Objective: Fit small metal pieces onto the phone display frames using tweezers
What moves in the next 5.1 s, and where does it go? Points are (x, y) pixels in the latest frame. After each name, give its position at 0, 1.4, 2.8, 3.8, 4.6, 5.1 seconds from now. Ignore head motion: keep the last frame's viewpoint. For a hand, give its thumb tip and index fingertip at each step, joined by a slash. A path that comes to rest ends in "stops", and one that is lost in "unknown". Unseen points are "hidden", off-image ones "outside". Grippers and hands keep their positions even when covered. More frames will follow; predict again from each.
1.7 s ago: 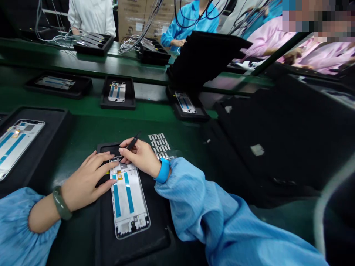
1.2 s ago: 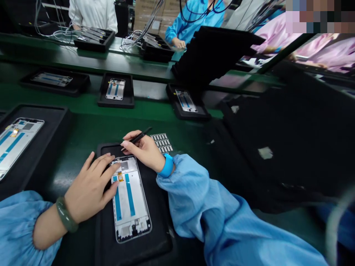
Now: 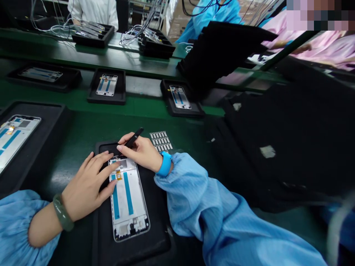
black tweezers: (131, 140) (129, 148) (131, 145) (128, 152) (128, 144) (119, 141)
left hand: (114, 180)/(121, 165) (113, 180)/(120, 161) (115, 181)/(120, 161) (115, 182)/(120, 161) (114, 181)/(119, 161) (110, 173)/(113, 147)
right hand: (119, 148)/(119, 145) (118, 152)/(118, 149) (118, 151)/(119, 148) (117, 155)/(116, 154) (118, 150)/(118, 150) (131, 140)/(126, 135)

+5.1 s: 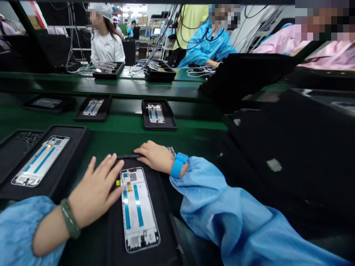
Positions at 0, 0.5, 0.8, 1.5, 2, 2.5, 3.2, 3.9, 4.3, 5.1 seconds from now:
black tweezers: (129, 156) (145, 139) (153, 130) (173, 108) (194, 164) (197, 161) (194, 161) (195, 160) (200, 158) (157, 163)
black tray with phone display frame: (140, 208) (125, 152) (118, 126) (114, 116) stops
black tray with phone display frame: (93, 108) (90, 103) (90, 102) (102, 135) (143, 214) (143, 220) stops
small metal piece: hidden hidden hidden hidden hidden hidden hidden hidden (181, 166) (137, 173)
right hand: (139, 155)/(135, 151) (143, 123)/(143, 122) (141, 113)/(144, 112) (163, 111)/(164, 122) (181, 163)/(183, 163) (183, 162)/(186, 163) (182, 162)/(183, 163) (180, 162)/(183, 163) (186, 158)/(185, 156) (142, 165)/(143, 162)

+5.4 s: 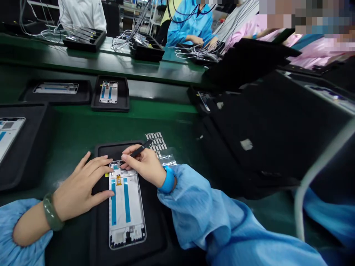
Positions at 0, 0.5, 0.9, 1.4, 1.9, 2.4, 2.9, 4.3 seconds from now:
black tweezers: (138, 151) (136, 152) (136, 152) (131, 147) (135, 147) (134, 148) (124, 154) (134, 150)
left hand: (111, 191)/(114, 171) (110, 190)/(113, 171) (110, 190)/(114, 171) (110, 185)/(121, 167) (110, 185)/(121, 166) stops
right hand: (121, 156)/(123, 154) (120, 157)/(121, 153) (121, 157)/(121, 153) (120, 151)/(122, 149) (122, 153)/(122, 151) (122, 155)/(121, 154) (119, 158)/(115, 156) (122, 155)/(121, 154)

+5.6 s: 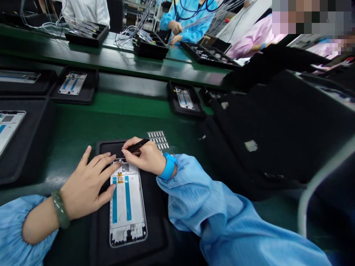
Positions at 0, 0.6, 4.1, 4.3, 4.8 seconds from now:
black tweezers: (136, 146) (126, 146) (180, 146) stops
black tray with phone display frame: (129, 201) (130, 201) (131, 91) stops
black tray with phone display frame: (74, 84) (74, 84) (131, 202) (128, 203) (128, 203)
left hand: (114, 184)/(124, 164) (119, 183)/(123, 162) (122, 194)/(128, 174) (161, 178)/(168, 161) (163, 174)/(166, 163)
right hand: (124, 152)/(122, 151) (130, 148)/(126, 138) (170, 145)/(172, 147) stops

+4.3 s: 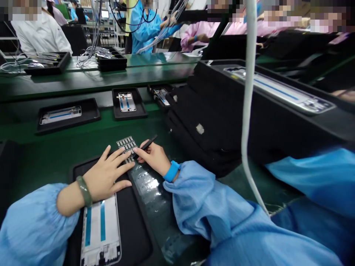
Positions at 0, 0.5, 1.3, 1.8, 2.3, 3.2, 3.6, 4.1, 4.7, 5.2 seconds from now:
black tweezers: (145, 146) (146, 146) (158, 144) (153, 145) (150, 142) (103, 161) (100, 167) (98, 168) (93, 166) (97, 163)
small metal piece: hidden hidden hidden hidden (127, 154) (85, 179) (85, 183) (85, 184) (82, 183) (82, 184)
left hand: (131, 183)/(136, 165) (133, 179)/(137, 167) (138, 161)/(138, 164) (136, 161)/(137, 163) (130, 158)/(127, 162) (91, 212)/(84, 197) (91, 212)/(83, 198) (90, 212)/(87, 190) (90, 209)/(91, 188) (92, 210)/(90, 186)
right hand: (134, 149)/(139, 150) (135, 148)/(140, 150) (144, 145)/(148, 148) (141, 146)/(143, 147) (139, 141)/(137, 139) (84, 171)/(93, 169) (84, 176)/(90, 174) (83, 177)/(89, 174) (80, 175)/(86, 173) (86, 172)/(87, 169)

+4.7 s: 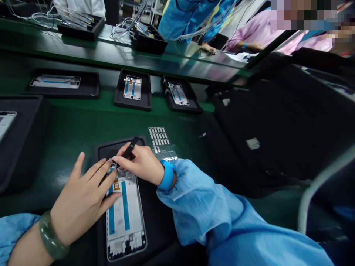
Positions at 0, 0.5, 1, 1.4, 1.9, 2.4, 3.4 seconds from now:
black tweezers: (128, 151) (132, 148) (130, 152) (134, 150) (131, 154) (128, 157) (125, 158)

